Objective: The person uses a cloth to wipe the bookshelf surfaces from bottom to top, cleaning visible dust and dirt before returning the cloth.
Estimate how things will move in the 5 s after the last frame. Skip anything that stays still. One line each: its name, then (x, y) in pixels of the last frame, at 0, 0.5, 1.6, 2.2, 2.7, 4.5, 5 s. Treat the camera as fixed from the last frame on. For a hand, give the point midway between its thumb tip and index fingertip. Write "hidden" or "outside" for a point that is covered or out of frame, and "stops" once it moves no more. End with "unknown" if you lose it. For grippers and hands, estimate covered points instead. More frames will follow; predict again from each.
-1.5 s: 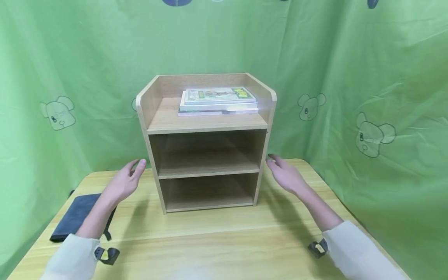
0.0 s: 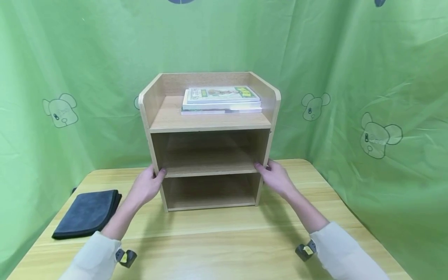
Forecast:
dark blue folded cloth: (87, 213) (87, 213) (87, 213) (87, 213) (87, 213) (86, 212) (129, 203)
left hand: (177, 169) (177, 172) (176, 172) (168, 177) (125, 191) (111, 204) (138, 199)

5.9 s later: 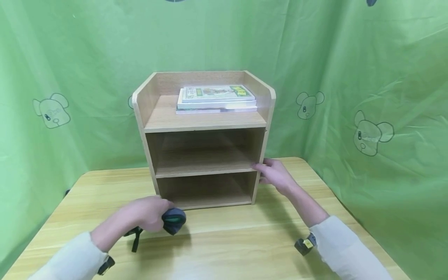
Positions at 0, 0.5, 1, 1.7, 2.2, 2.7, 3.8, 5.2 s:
dark blue folded cloth: (171, 220) (197, 201) (195, 202) (188, 205) (188, 205) (188, 205) (233, 201) (224, 203)
left hand: (175, 219) (203, 201) (209, 203) (199, 208) (203, 207) (202, 209) (248, 205) (244, 209)

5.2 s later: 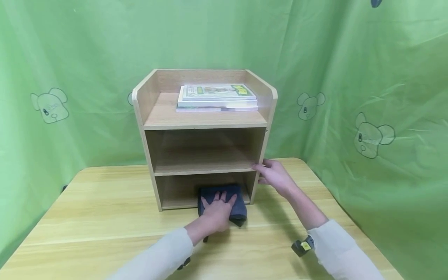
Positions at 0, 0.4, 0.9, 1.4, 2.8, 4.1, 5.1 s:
dark blue folded cloth: (223, 202) (203, 205) (186, 205) (186, 204) (231, 201) (199, 201) (186, 198)
left hand: (243, 209) (225, 210) (202, 208) (206, 208) (255, 207) (219, 203) (209, 203)

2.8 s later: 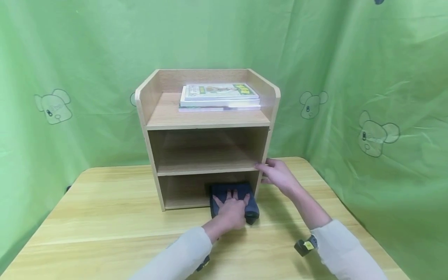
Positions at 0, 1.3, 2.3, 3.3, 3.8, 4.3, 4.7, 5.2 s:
dark blue folded cloth: (234, 201) (202, 201) (189, 198) (227, 199) (235, 199) (241, 198) (243, 196) (253, 188)
left hand: (258, 207) (221, 203) (212, 202) (249, 202) (255, 200) (259, 202) (261, 196) (265, 187)

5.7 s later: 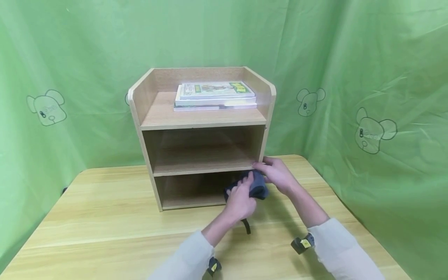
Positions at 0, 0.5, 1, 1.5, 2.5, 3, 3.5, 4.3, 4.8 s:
dark blue folded cloth: (250, 186) (239, 197) (238, 200) (239, 197) (250, 187) (242, 192) (239, 197) (220, 201) (203, 204)
left hand: (262, 185) (259, 196) (259, 203) (259, 197) (263, 185) (260, 188) (258, 199) (245, 207) (227, 207)

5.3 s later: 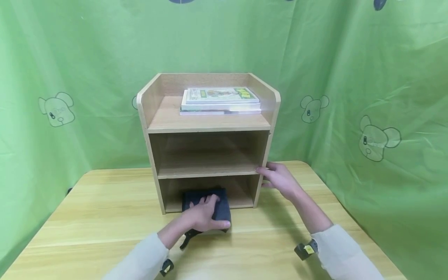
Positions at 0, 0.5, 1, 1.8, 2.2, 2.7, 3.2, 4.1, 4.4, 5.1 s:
left hand: (234, 209) (202, 163) (165, 150) (175, 166) stops
right hand: (267, 167) (268, 167) (267, 167) (268, 166) (267, 167) (268, 185) (238, 193) (210, 211) (208, 212) (214, 210)

